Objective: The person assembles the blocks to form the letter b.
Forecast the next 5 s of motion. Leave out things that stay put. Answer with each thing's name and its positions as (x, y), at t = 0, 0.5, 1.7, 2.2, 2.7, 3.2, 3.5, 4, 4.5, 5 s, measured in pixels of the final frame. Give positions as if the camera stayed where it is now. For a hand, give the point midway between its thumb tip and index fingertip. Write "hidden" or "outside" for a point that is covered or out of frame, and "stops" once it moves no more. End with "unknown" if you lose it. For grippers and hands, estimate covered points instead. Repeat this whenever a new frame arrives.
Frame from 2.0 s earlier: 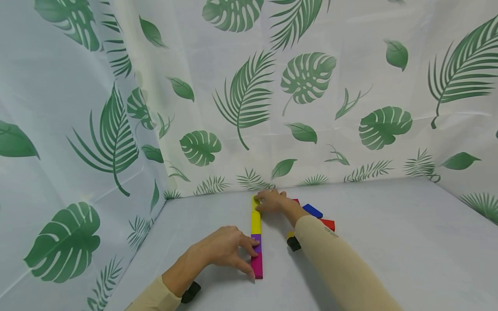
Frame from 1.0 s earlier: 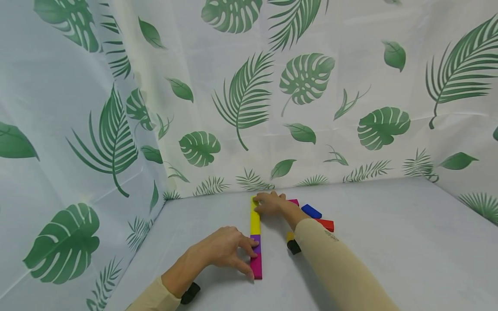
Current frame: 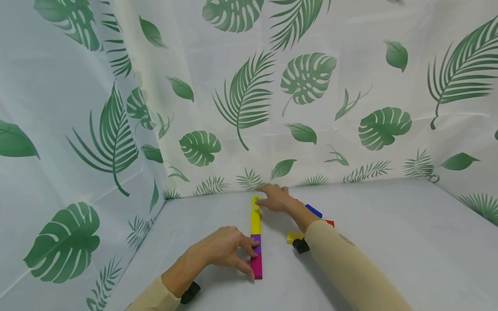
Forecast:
orange-yellow block: (295, 237) (295, 237) (295, 237) (295, 237) (295, 237) (298, 240) (296, 239) (285, 231) (281, 227) (279, 225)
right hand: (264, 196) (266, 195) (281, 212) (288, 223) (296, 237) (299, 240) (298, 238) (289, 230) (286, 226) (282, 223)

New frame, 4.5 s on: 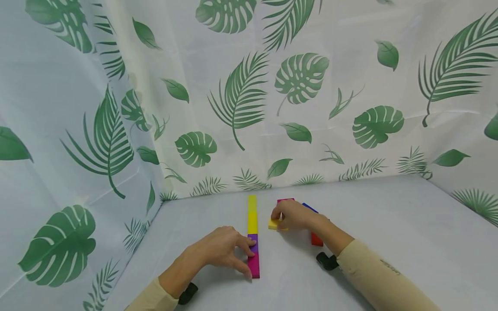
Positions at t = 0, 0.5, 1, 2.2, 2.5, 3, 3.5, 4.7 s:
orange-yellow block: (276, 225) (274, 224) (270, 223) stops
right hand: (282, 225) (279, 222) (274, 221) (274, 220) (274, 221) (273, 221) (271, 215) (283, 199)

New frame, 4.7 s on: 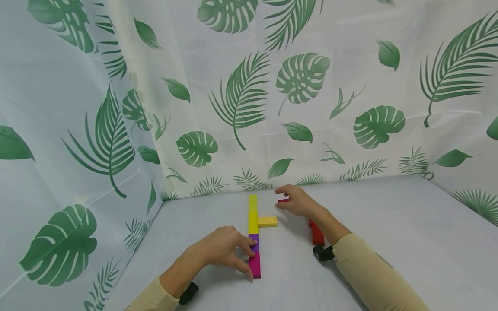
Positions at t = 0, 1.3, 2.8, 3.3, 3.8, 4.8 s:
magenta block: (285, 201) (285, 204) (283, 209) (283, 211) (283, 213) (290, 220)
right hand: (283, 199) (290, 205) (289, 209) (288, 211) (287, 215) (294, 218)

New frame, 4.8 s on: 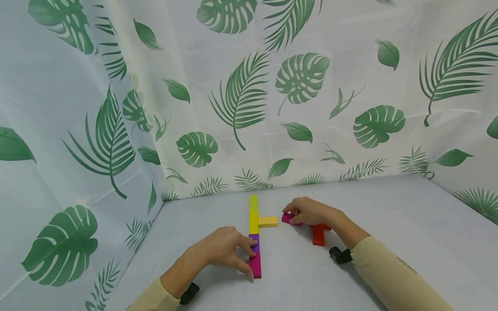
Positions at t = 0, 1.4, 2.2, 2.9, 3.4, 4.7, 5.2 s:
right hand: (294, 218) (291, 222) (291, 223) (291, 223) (291, 223) (299, 212) (309, 214)

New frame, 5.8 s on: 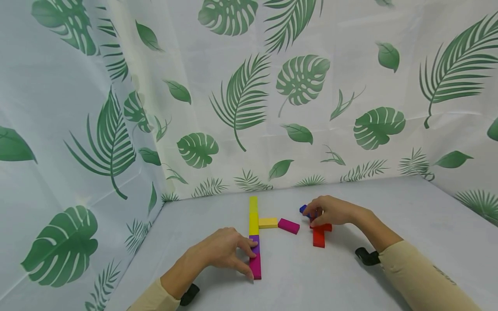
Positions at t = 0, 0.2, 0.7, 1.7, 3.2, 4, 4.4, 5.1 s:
red block: (319, 238) (319, 238) (318, 238) (313, 235) (313, 235) (314, 241) (311, 241) (307, 241)
right hand: (315, 222) (319, 226) (324, 237) (321, 237) (314, 234) (314, 238) (313, 239) (316, 240)

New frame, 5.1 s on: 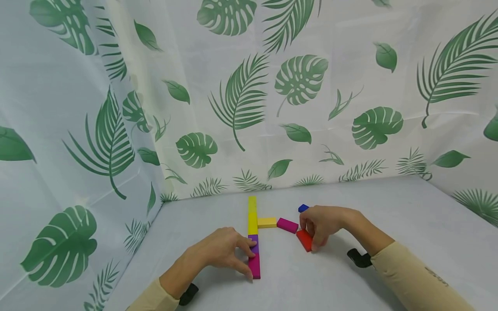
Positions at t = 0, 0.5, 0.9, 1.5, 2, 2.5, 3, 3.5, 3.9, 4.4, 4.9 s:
right hand: (315, 240) (313, 240) (313, 240) (312, 241) (312, 241) (311, 241) (304, 227) (305, 209) (306, 205) (307, 207) (309, 211)

